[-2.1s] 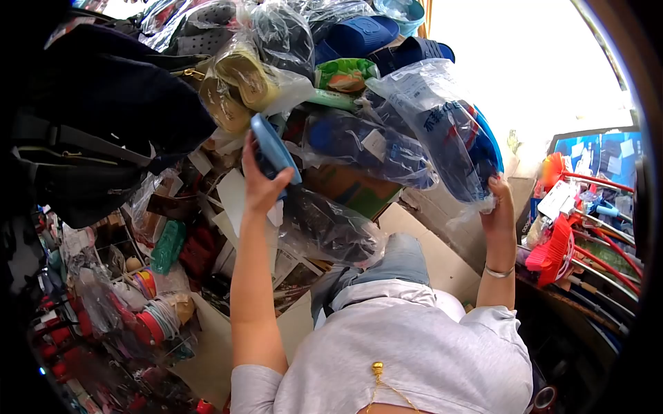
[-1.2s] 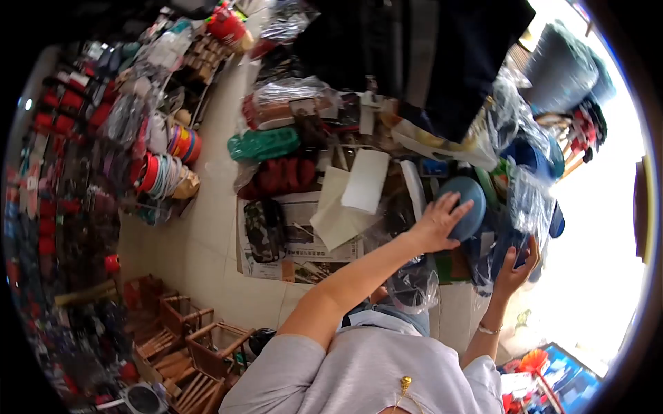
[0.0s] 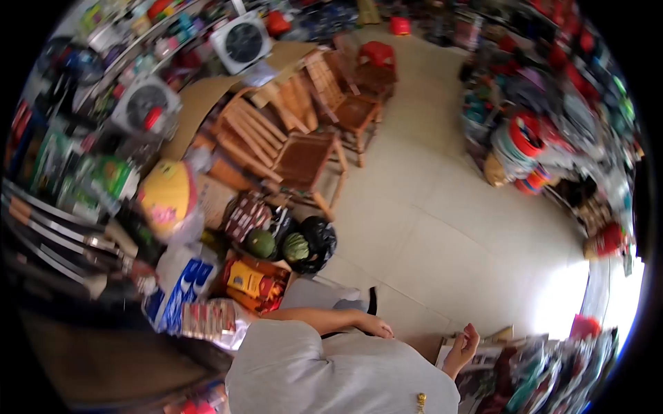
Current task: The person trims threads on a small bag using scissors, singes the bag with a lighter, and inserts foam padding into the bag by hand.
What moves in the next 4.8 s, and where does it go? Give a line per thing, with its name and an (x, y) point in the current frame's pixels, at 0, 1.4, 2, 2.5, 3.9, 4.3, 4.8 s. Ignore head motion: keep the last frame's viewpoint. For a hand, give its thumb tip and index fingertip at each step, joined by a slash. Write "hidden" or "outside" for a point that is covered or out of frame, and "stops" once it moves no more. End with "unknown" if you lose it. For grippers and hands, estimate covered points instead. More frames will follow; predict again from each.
left hand: (389, 339)/(391, 336) (430, 353)/(427, 356) (448, 373)/(463, 371) (459, 372)/(475, 364) (440, 367)/(456, 364) (462, 370)/(476, 367) (457, 380)/(470, 374)
right hand: (460, 336)/(468, 327) (340, 310)/(337, 314) (434, 392)/(442, 403) (432, 411)/outside outside outside outside

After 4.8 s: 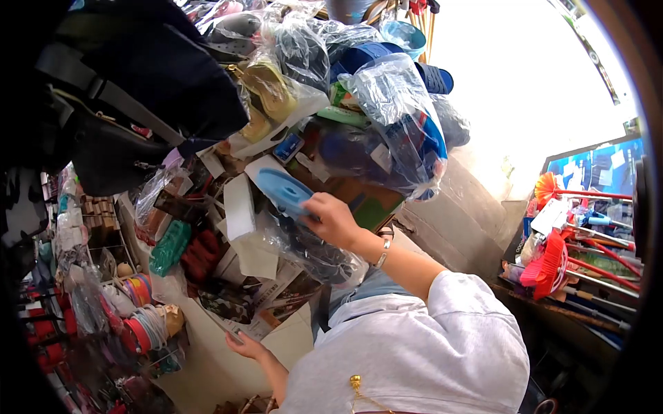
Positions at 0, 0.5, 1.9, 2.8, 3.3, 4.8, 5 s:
small camouflage zip bag: (227, 304) (227, 304) (227, 304) (234, 294) (228, 313) (247, 307) (260, 313)
red-handled scissors: hidden hidden hidden (396, 193) (265, 307) (272, 314) (277, 317)
round light-blue plastic lid: (287, 191) (263, 189) stops
bagged navy slippers with white label: (363, 155) (380, 157) (355, 191) (337, 221) stops
left hand: (238, 332)/(224, 331) (393, 188)/(386, 186) (346, 210)/(337, 205) (204, 302)/(194, 296) (219, 336)/(211, 336) (237, 313)/(222, 298) (242, 305)/(232, 294)
right hand: (306, 218)/(299, 205) (412, 142)/(433, 99) (366, 153)/(351, 144) (403, 189)/(402, 190) (276, 313)/(281, 303) (272, 324)/(273, 309) (275, 332)/(280, 307)

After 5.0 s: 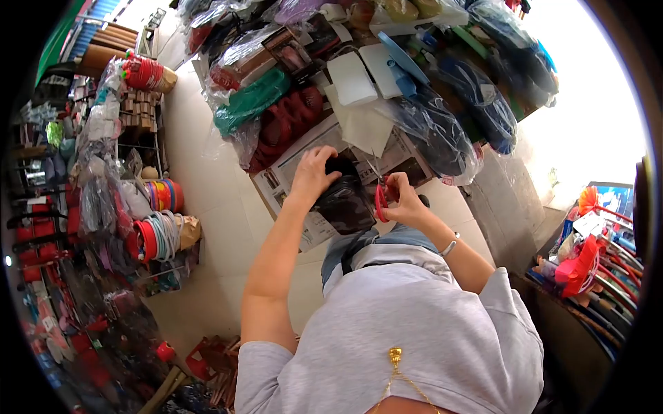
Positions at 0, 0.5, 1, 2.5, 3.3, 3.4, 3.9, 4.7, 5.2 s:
small camouflage zip bag: (344, 199) (352, 211) (356, 214) (360, 216) stops
red-handled scissors: (381, 195) (372, 203) (378, 210) (387, 176) (380, 174) (380, 174) (379, 178) (404, 193) (385, 185)
left hand: (337, 174)/(333, 154) (350, 185)/(353, 175) (354, 180)/(353, 177) (349, 184)/(347, 180) (349, 183)/(347, 179) (349, 183)/(347, 179) (348, 181)/(346, 178) (348, 183)/(347, 175) (353, 175)/(354, 170)
right hand: (373, 214)/(387, 184) (362, 219)/(375, 185) (369, 227)/(378, 198) (395, 187)/(384, 178) (385, 184)/(379, 180) (384, 185)/(378, 180) (385, 185)/(378, 179) (408, 202)/(405, 184) (390, 195)/(384, 177)

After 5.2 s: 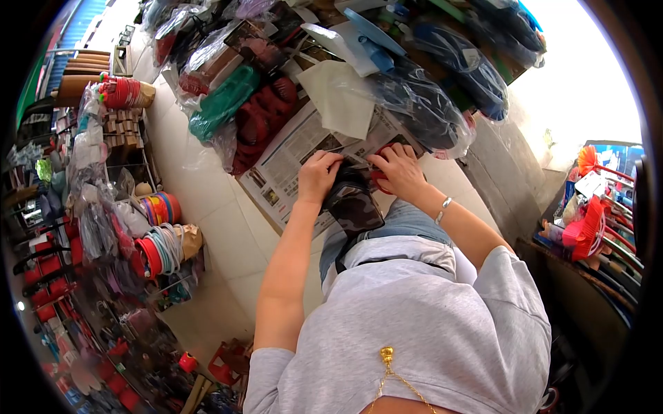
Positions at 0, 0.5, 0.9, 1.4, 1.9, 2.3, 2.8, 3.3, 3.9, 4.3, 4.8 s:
small camouflage zip bag: (352, 200) (350, 199) (350, 199) (350, 200) (350, 200) (350, 199) (350, 196) (361, 206) (361, 206) (345, 200) (337, 201)
red-handled scissors: (373, 169) (356, 158) (350, 153) (351, 152) (348, 153) (349, 154) (395, 162) (526, 222) (509, 231) (432, 200) (369, 175)
left hand: (338, 162)/(338, 157) (328, 163)/(327, 158) (329, 162)/(328, 156) (326, 163)/(326, 157) (327, 163)/(326, 158) (326, 164)/(325, 159) (333, 149)/(332, 144) (479, 206)/(512, 181) (353, 180)/(353, 153) (321, 197)/(304, 176) (325, 212)/(329, 201)
right hand: (380, 178)/(371, 160) (365, 166)/(357, 157) (359, 161)/(351, 157) (357, 163)/(351, 159) (355, 160)/(353, 160) (359, 163)/(360, 160) (404, 170)/(398, 159) (527, 213)/(524, 203) (505, 226)/(509, 225) (418, 202)/(429, 179) (351, 187)/(360, 160)

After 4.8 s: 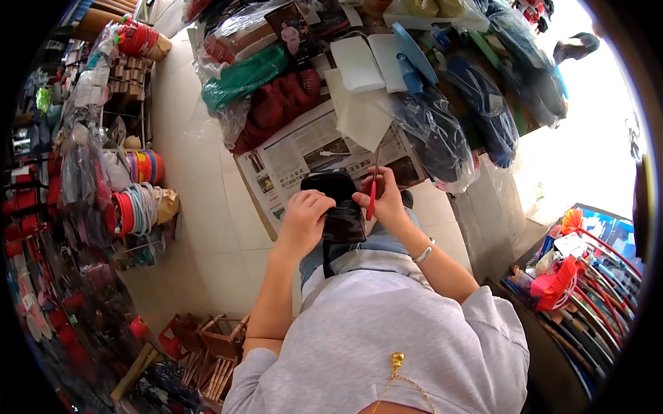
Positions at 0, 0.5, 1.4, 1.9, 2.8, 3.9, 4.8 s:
small camouflage zip bag: (337, 207) (334, 196) (343, 199) (326, 233) (346, 234) (355, 244) (356, 239)
red-handled scissors: (373, 189) (381, 165) (398, 173) (387, 195) (407, 201) (394, 188) (402, 212)
left hand: (323, 215)/(331, 205) (321, 217)/(327, 215) (310, 163)/(311, 160) (298, 198)/(305, 197) (343, 204)/(343, 186) (354, 237)/(358, 211) (346, 228)/(354, 208)
right hand: (353, 196)/(367, 172) (363, 167)/(373, 149) (380, 173)/(392, 160) (368, 200)/(379, 184) (388, 212)/(397, 189) (383, 207)/(381, 186) (404, 225)/(402, 202)

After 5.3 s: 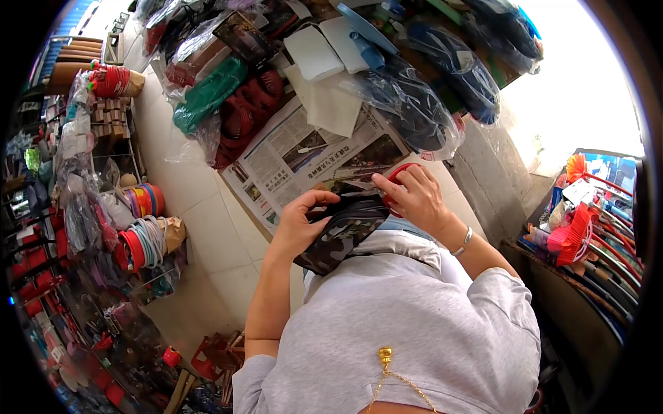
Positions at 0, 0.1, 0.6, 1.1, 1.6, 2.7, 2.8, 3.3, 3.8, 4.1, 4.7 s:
small camouflage zip bag: (343, 230) (343, 229) (351, 228) (353, 231) (360, 232) (355, 231) stops
red-handled scissors: (382, 189) (383, 189) (398, 192) (401, 198) (418, 195) (396, 187) (396, 185) (392, 183) (392, 184) (393, 184) (417, 185)
left hand: (333, 219)/(335, 198) (334, 218)/(336, 197) (345, 214)/(349, 195) (353, 215)/(357, 195) (356, 220)/(364, 201) (358, 220)/(354, 202) (356, 219)/(355, 201) (352, 217)/(354, 199) stops
right hand: (389, 196)/(374, 178) (390, 196)/(375, 178) (402, 199)/(392, 183) (405, 203)/(401, 188) (425, 207)/(416, 183) (409, 184)/(397, 178) (409, 184)/(397, 178) (404, 182)/(391, 176) (404, 181)/(392, 177) (409, 181)/(395, 177) (423, 194)/(417, 175)

